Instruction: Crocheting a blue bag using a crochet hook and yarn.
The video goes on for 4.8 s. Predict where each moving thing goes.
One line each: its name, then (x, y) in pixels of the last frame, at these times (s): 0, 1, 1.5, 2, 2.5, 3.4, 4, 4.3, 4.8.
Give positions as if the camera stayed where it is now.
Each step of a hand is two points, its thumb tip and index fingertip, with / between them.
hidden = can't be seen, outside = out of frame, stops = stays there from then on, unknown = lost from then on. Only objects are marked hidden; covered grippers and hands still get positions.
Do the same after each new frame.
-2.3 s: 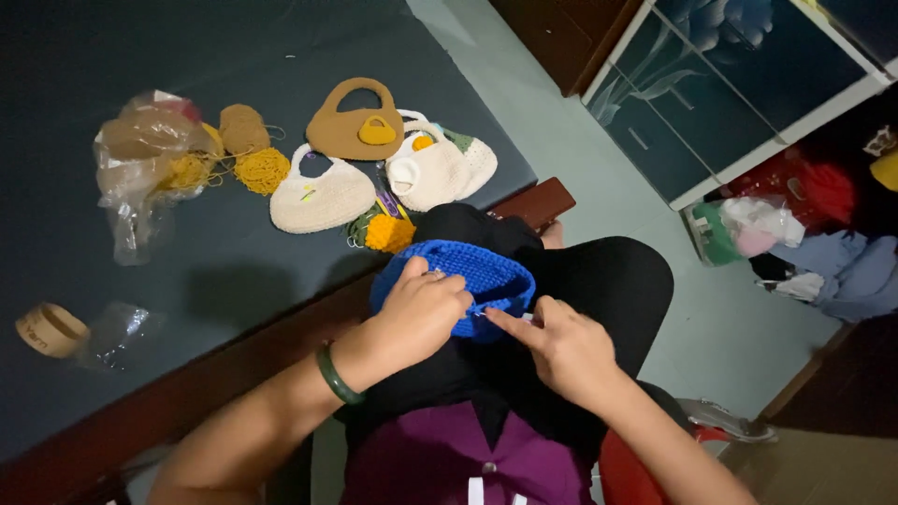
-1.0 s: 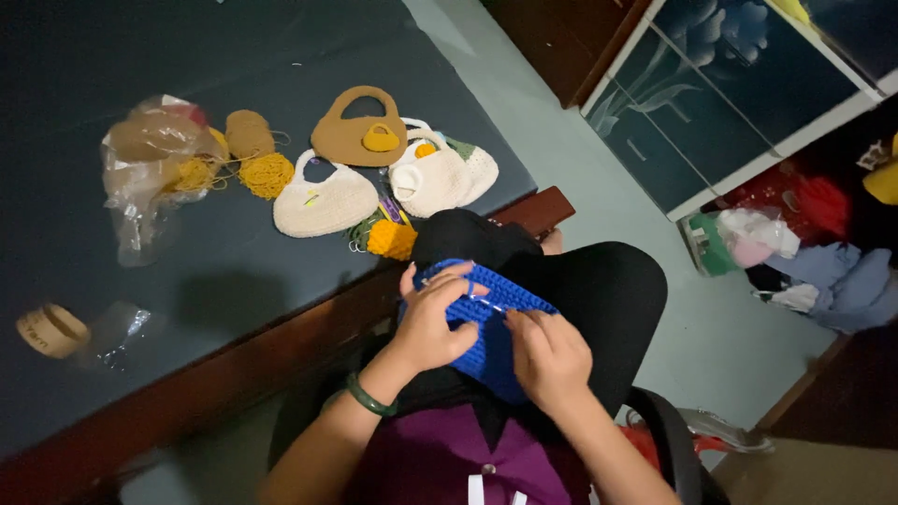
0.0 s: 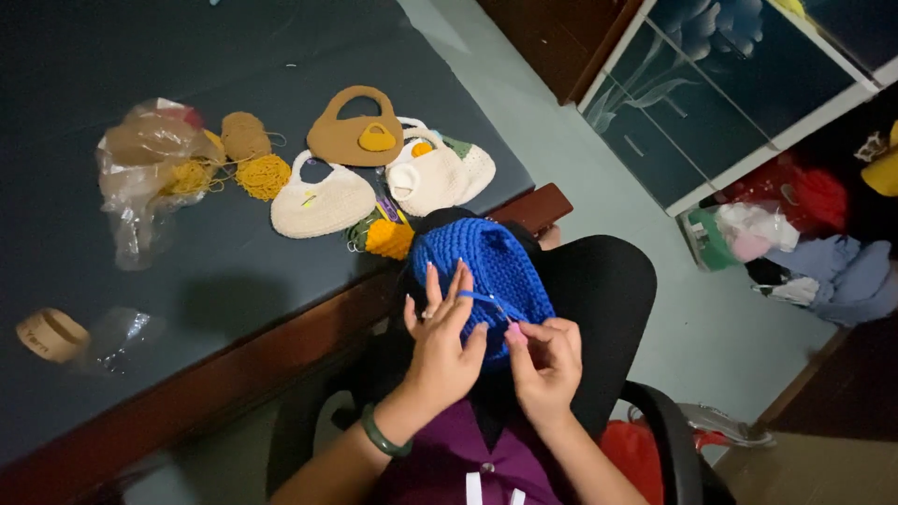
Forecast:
blue crocheted bag: (483, 285) (491, 331) (483, 344) (484, 358) (451, 312) (467, 306) (465, 309) (467, 310) (476, 331)
pink-handled crochet hook: (512, 328) (544, 331) (555, 349) (566, 355) (496, 309) (499, 343) (492, 337) (506, 330) (525, 346)
left hand: (482, 331)/(470, 274) (527, 340)/(515, 327) (504, 364)/(511, 344) (500, 381)/(513, 345) (480, 326)/(460, 305) (477, 346)/(472, 342) (469, 353)/(470, 344) (433, 368)/(446, 363) (385, 353)/(396, 312)
right hand: (511, 337)/(521, 329) (559, 337)/(565, 339) (578, 363)/(565, 346) (556, 367)/(577, 366) (510, 331)/(494, 307) (504, 362)/(495, 332) (503, 365)/(493, 334) (510, 351)/(501, 320) (503, 361)/(505, 322)

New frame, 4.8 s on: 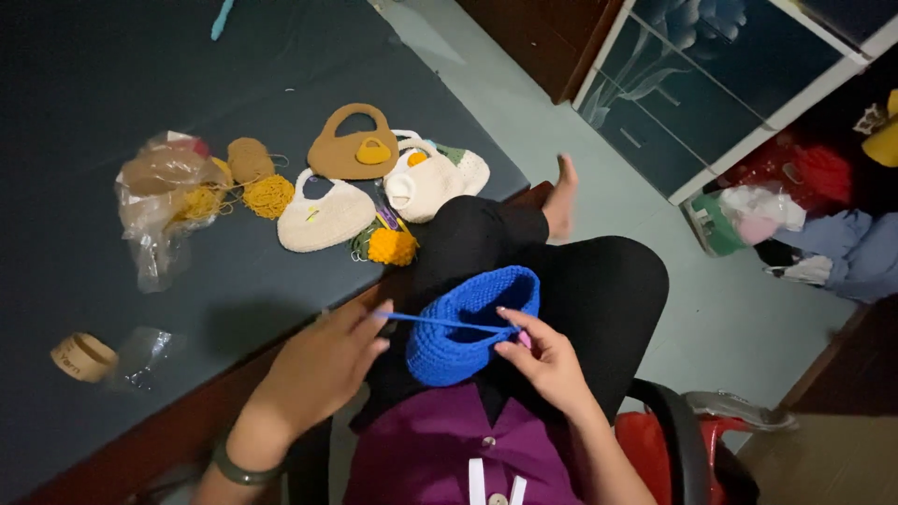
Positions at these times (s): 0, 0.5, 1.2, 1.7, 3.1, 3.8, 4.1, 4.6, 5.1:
blue crocheted bag: (471, 323) (459, 331) (475, 325) (470, 334) (470, 314) (475, 333) (479, 325) (491, 293) (490, 295)
pink-handled crochet hook: (521, 334) (503, 324) (476, 363) (478, 397) (464, 330) (459, 326) (466, 317) (468, 259) (467, 264)
left hand: (381, 346)/(390, 307) (318, 255)/(292, 265) (469, 366)/(473, 347) (473, 389)/(483, 371) (470, 323)/(462, 332) (479, 313)/(461, 319) (487, 306)/(467, 312) (491, 247)/(476, 255) (490, 252)/(470, 264)
right hand: (500, 350)/(499, 313) (484, 340)/(480, 321) (480, 377)/(483, 364) (480, 404)/(480, 391) (458, 389)/(465, 380) (518, 321)/(505, 302) (509, 313)/(525, 324) (550, 236)/(528, 269) (539, 278)/(525, 251)

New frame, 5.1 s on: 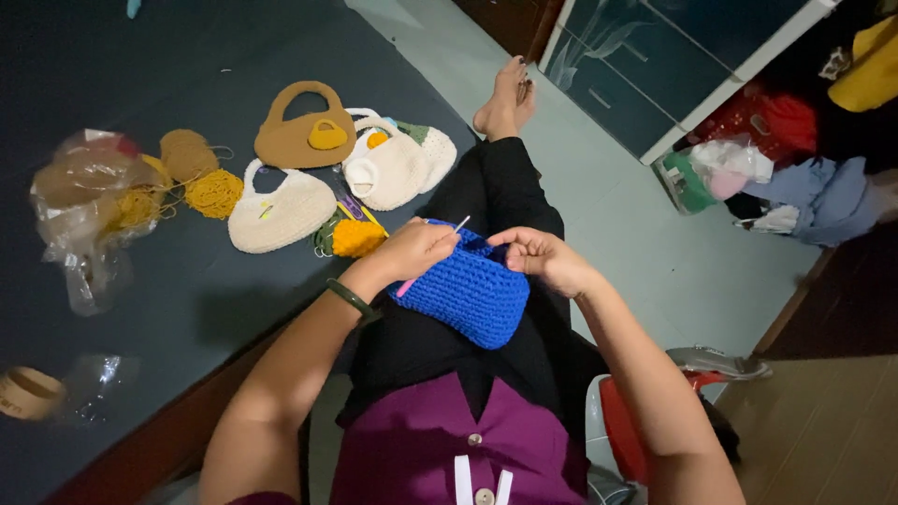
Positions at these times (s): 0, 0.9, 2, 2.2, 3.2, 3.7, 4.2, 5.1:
blue crocheted bag: (460, 286) (444, 240) (455, 262) (451, 269) (466, 297) (459, 306) (463, 305) (439, 299)
pink-handled crochet hook: (434, 257) (406, 216) (435, 256) (435, 249) (490, 296) (479, 293) (485, 291) (421, 265)
left hand: (456, 242)/(437, 255) (416, 188)/(422, 202) (453, 241)/(434, 251) (453, 231)/(439, 244) (485, 305)/(478, 292) (473, 306)/(464, 295) (477, 303)/(466, 294) (439, 236)/(431, 259)
right hand: (509, 264)/(492, 236) (532, 239)/(493, 239) (553, 246)/(505, 242) (548, 251)/(522, 242) (494, 286)/(469, 292) (492, 291)/(470, 296) (487, 288)/(470, 294) (519, 253)/(507, 254)

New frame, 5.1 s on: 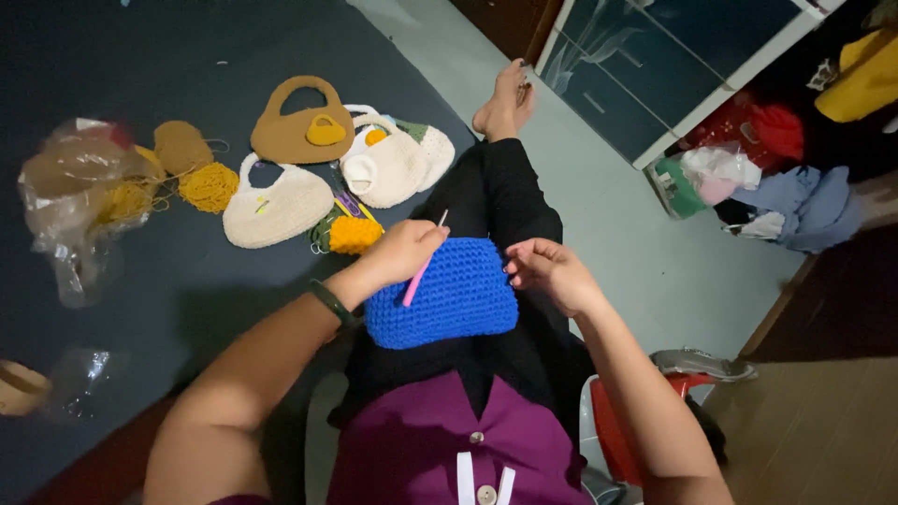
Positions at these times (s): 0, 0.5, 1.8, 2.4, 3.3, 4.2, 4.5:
blue crocheted bag: (442, 293) (465, 292) (469, 297) (467, 288) stops
pink-handled crochet hook: (425, 260) (492, 302) (506, 310) (495, 312) (499, 321) (491, 318) (488, 318)
left hand: (444, 230)/(435, 253) (480, 314)/(474, 299) (458, 306)/(466, 305) (473, 336)/(473, 307) (471, 331)/(474, 318) (454, 325)/(465, 314) (452, 327)/(458, 317)
right hand: (522, 249)/(510, 251) (482, 345)/(502, 292) (511, 319)/(500, 306) (515, 321)/(496, 311) (516, 339)/(493, 309) (523, 336)/(491, 312) (498, 332)/(485, 315)

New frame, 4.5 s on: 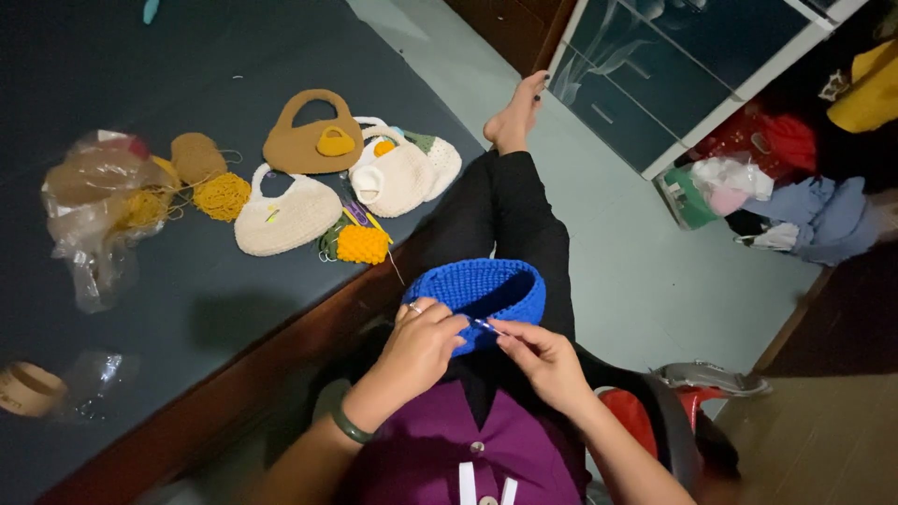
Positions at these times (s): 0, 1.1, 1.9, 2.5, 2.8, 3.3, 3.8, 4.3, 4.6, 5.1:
blue crocheted bag: (476, 300) (478, 303) (483, 330) (473, 337) (489, 356) (476, 320) (473, 303) stops
pink-handled crochet hook: (495, 330) (491, 325) (533, 328) (551, 339) (564, 339) (532, 309) (491, 320) (489, 321) (475, 335) (496, 343)
left hand: (459, 338)/(465, 328) (468, 347)/(467, 314) (526, 335)/(489, 323) (503, 350)/(507, 337) (512, 364)/(511, 341) (472, 318)/(478, 301) (452, 340)/(460, 325) (448, 329)/(456, 323) (446, 341)/(449, 329) (447, 340)/(454, 334)
right hand: (505, 344)/(492, 326) (499, 336)/(503, 319) (538, 334)/(538, 328) (559, 339)/(575, 348) (576, 342)/(581, 344) (532, 320)/(521, 301) (494, 328)/(475, 314) (500, 326)/(477, 311) (503, 346)/(474, 333) (509, 350)/(483, 330)

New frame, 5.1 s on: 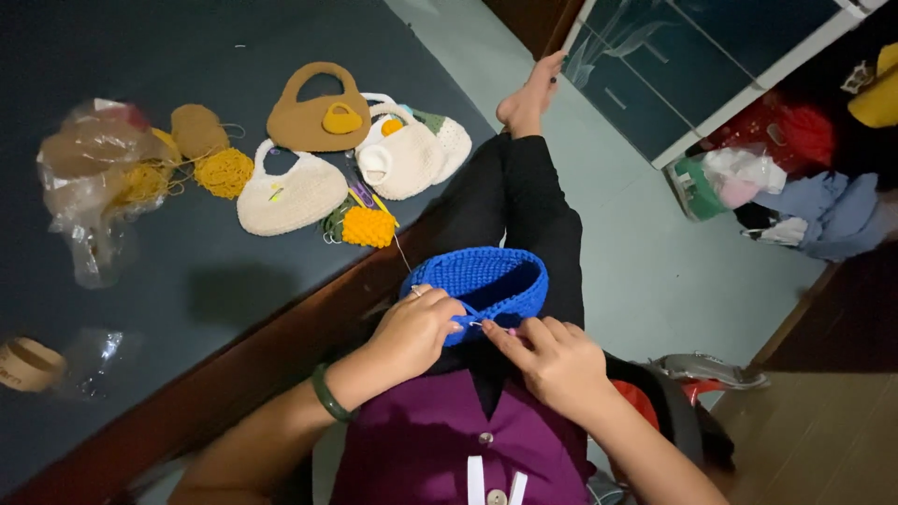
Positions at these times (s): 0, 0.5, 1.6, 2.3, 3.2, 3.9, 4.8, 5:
blue crocheted bag: (476, 292) (472, 284) (476, 284) (479, 284) (505, 313) (498, 317) (506, 346) (507, 343)
pink-handled crochet hook: (502, 330) (508, 322) (502, 312) (478, 312) (515, 293) (538, 314) (580, 327) (586, 323)
left hand: (452, 325)/(459, 320) (468, 318)/(468, 313) (470, 314)/(472, 301) (465, 315)/(461, 300) (514, 310)/(492, 288) (524, 338)/(499, 310) (527, 363)/(516, 338) (526, 357)/(518, 332)
right hand: (515, 337)/(489, 316) (517, 332)/(499, 304) (514, 320)/(507, 318) (498, 328)/(480, 308) (541, 298)/(523, 294) (549, 317)/(548, 318) (600, 333)/(596, 329) (593, 320)/(608, 330)

